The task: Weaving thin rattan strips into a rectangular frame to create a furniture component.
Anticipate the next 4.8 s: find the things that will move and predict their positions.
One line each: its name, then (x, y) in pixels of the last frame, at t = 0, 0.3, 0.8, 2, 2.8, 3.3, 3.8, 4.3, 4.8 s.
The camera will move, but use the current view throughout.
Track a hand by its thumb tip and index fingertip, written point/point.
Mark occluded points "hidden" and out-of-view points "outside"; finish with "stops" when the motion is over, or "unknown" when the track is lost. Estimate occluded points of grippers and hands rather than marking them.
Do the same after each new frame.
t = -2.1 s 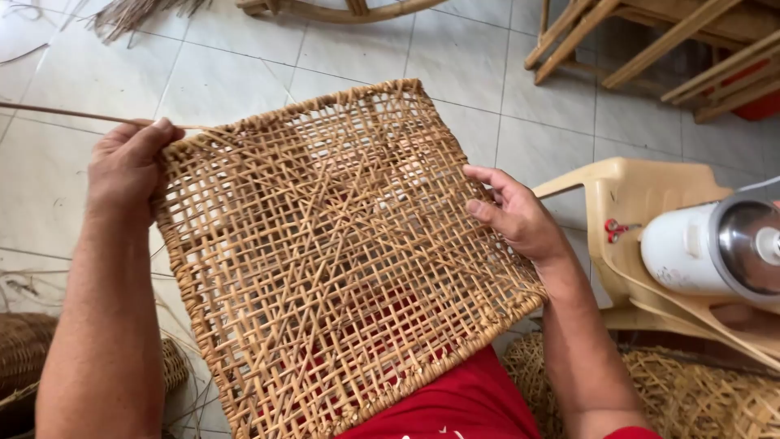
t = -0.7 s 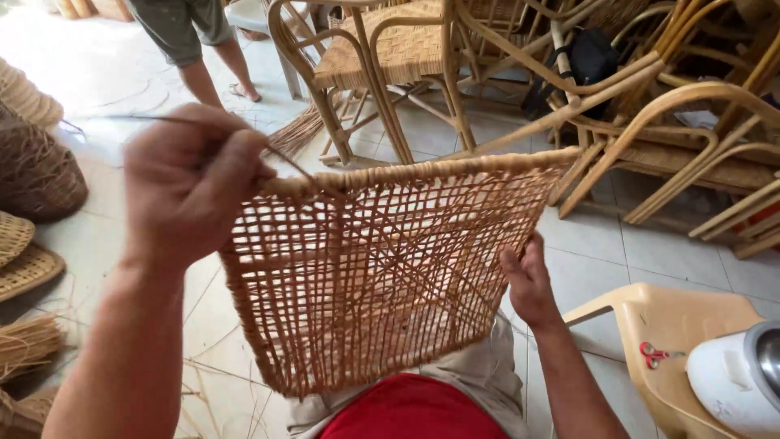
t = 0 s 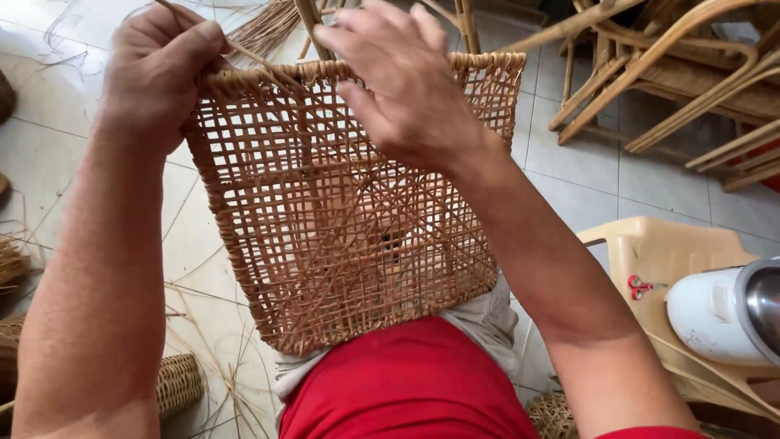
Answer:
woven rectangular rattan panel: (360, 201) (356, 194) (358, 188) (495, 236) (494, 237) (412, 215) (395, 192) (384, 173) (349, 148)
long thin rattan strip: (238, 49) (250, 50) (264, 47) outside outside (381, 409) (327, 378) (322, 370) (113, 319)
left hand: (211, 28)/(213, 42) (213, 32)/(220, 44) (238, 32)/(238, 45) outside/(315, 431) outside/(384, 433) (422, 378)/(412, 369) (389, 357)/(378, 346) (374, 347)/(362, 332) (330, 250)/(326, 251)
right hand: (349, 88)/(328, 35) (319, 66)/(307, 68) (295, 93)/(317, 67) (444, 353)/(449, 351) (512, 389)/(628, 421) (622, 306)/(653, 253) (558, 284)/(501, 243) (497, 277)/(465, 238) (433, 230)/(414, 190)

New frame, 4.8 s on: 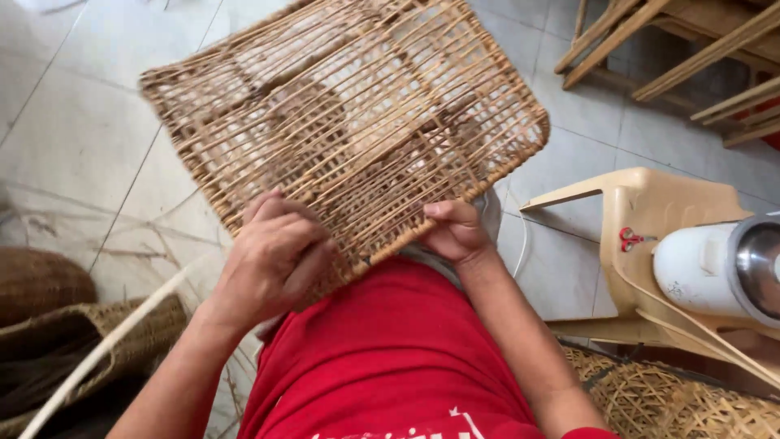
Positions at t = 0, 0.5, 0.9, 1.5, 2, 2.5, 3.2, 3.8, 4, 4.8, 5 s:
woven rectangular rattan panel: (347, 134) (328, 122) (320, 111) (316, 104) (306, 104) (307, 101) (311, 96) (330, 116) (325, 107) (321, 107) (324, 117)
long thin rattan strip: (116, 335) (231, 316) (190, 120) (163, 259) (190, 265) (220, 121) (176, 56) (200, 43) (193, 29) (164, 256) (285, 263)
left hand: (331, 250)/(327, 250) (308, 210)/(305, 210) (273, 162)/(266, 167) (280, 172)/(270, 180) (288, 176)/(284, 175) (268, 157)/(261, 162) (228, 107)/(224, 123) (213, 73)/(210, 88) (209, 55)/(208, 68) (204, 141)/(165, 96) (222, 166)/(204, 128)
right hand: (433, 217)/(414, 174) (417, 197)/(404, 184) (428, 142)/(405, 132) (348, 217)/(337, 202) (334, 217)/(334, 212) (325, 226)/(333, 216) (312, 237)/(322, 222) (311, 252)/(317, 230) (308, 245)/(315, 225) (301, 243)/(308, 223) (321, 253)/(329, 235)

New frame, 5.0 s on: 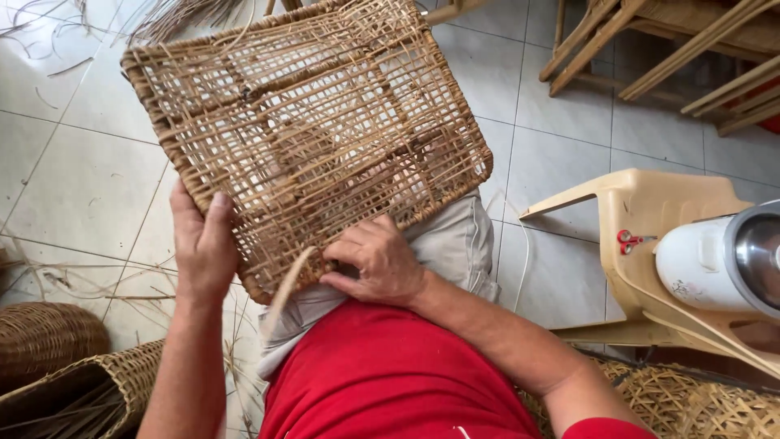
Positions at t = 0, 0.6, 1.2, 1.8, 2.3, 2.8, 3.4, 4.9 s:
woven rectangular rattan panel: (314, 144) (316, 145) (304, 140) (308, 146) (306, 141) (318, 142) (308, 140) (298, 131)
long thin rattan strip: (286, 287) (324, 246) (347, 164) (475, 197) (392, 261) (416, 226) (406, 224) (351, 268)
left hand: (220, 198)/(201, 164) (271, 206)/(226, 155) (280, 216)/(272, 189) (309, 241)/(301, 230) (325, 273)/(314, 256) (320, 273)/(320, 259) (334, 277)/(322, 257) (327, 279)/(320, 257)
right hand: (320, 274)/(327, 256) (321, 245)/(333, 252) (364, 42)/(350, 52) (409, 175)/(392, 158) (428, 270)/(419, 268) (407, 269)/(379, 256) (402, 272)/(385, 265) (372, 280)/(368, 269)

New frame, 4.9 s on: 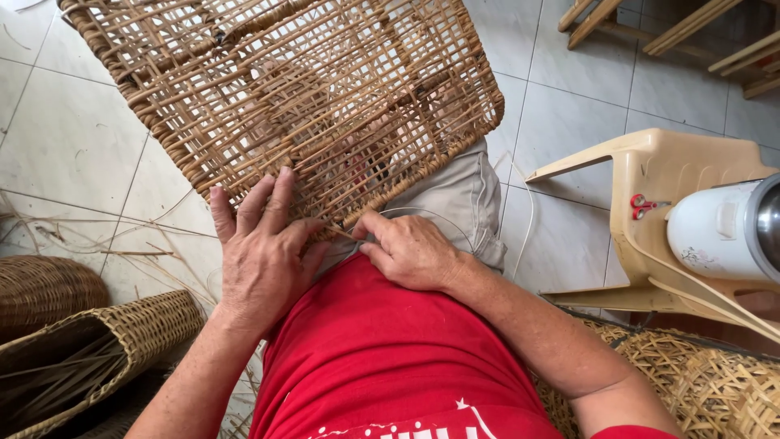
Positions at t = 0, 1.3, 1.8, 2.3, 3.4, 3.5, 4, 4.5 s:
woven rectangular rattan panel: (292, 83) (306, 97) (299, 100) (306, 91) (314, 97) stops
long thin rattan strip: (347, 234) (288, 213) (210, 124) (241, 204) (198, 184) (198, 185) (209, 196) (235, 175)
left hand: (322, 245)/(315, 222) (243, 165)/(233, 167) outside/(97, 12) (260, 181)/(284, 137) (279, 180)/(272, 180) (277, 183)/(273, 182) (291, 199)/(280, 195) (276, 173)/(262, 175)
right hand: (369, 247)/(365, 236) (347, 280)/(332, 218) (354, 294)/(339, 234) (352, 244)/(366, 243) (373, 207)/(374, 224) (370, 209)/(368, 220) (357, 255)/(353, 262) (388, 226)/(364, 229)

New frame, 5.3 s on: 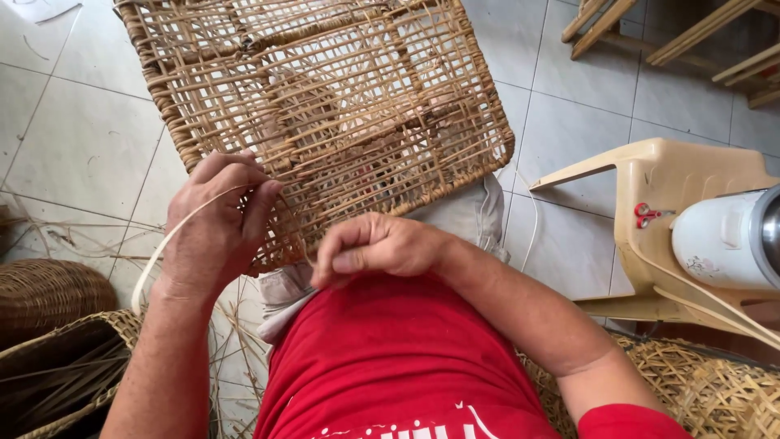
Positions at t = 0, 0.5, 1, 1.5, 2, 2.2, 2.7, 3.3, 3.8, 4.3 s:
woven rectangular rattan panel: (317, 107) (314, 103) (311, 101) (316, 97) (309, 106) (309, 106) (309, 106) (303, 108) stops
long thin rattan strip: (219, 195) (224, 197) (225, 195) (210, 173) (225, 158) (224, 162) (224, 155) (218, 161) (163, 152) (342, 228)
left hand: (275, 186)/(264, 185) (274, 187)/(264, 189) (276, 184)/(267, 185) (265, 175)/(260, 178) (204, 147)/(204, 150) (208, 150)/(205, 155) (206, 146)/(205, 152) (201, 143)/(199, 152) (111, 135)/(149, 154) (234, 239)/(192, 179)
right hand: (340, 268)/(324, 271) (388, 248)/(371, 256) (369, 236)/(351, 233) (395, 255)/(385, 248) (385, 251)/(375, 247) (386, 247)/(371, 235) (363, 268)/(345, 277) (386, 228)/(382, 238) (354, 233)/(381, 245) (358, 234)/(371, 249)

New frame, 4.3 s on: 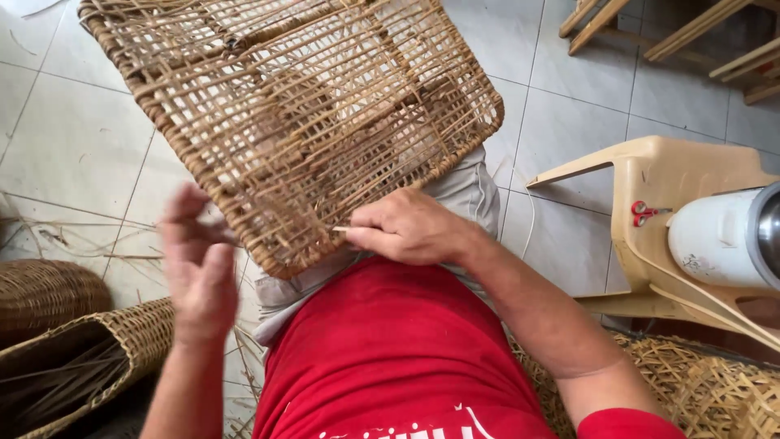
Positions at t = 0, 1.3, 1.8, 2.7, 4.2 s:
woven rectangular rattan panel: (299, 112) (303, 118) (299, 116) (302, 116) (324, 103)
long thin rattan strip: (339, 229) (341, 155) (345, 154) (345, 148) (359, 133)
left hand: (230, 241)/(188, 181) (341, 236)/(351, 248) (336, 237)/(356, 232) (335, 243)/(345, 254) (345, 274)/(358, 258)
right hand: (355, 235)/(368, 250) (369, 215)/(362, 207) (371, 213)/(366, 212) (359, 224)/(355, 208) (341, 259)/(353, 205)

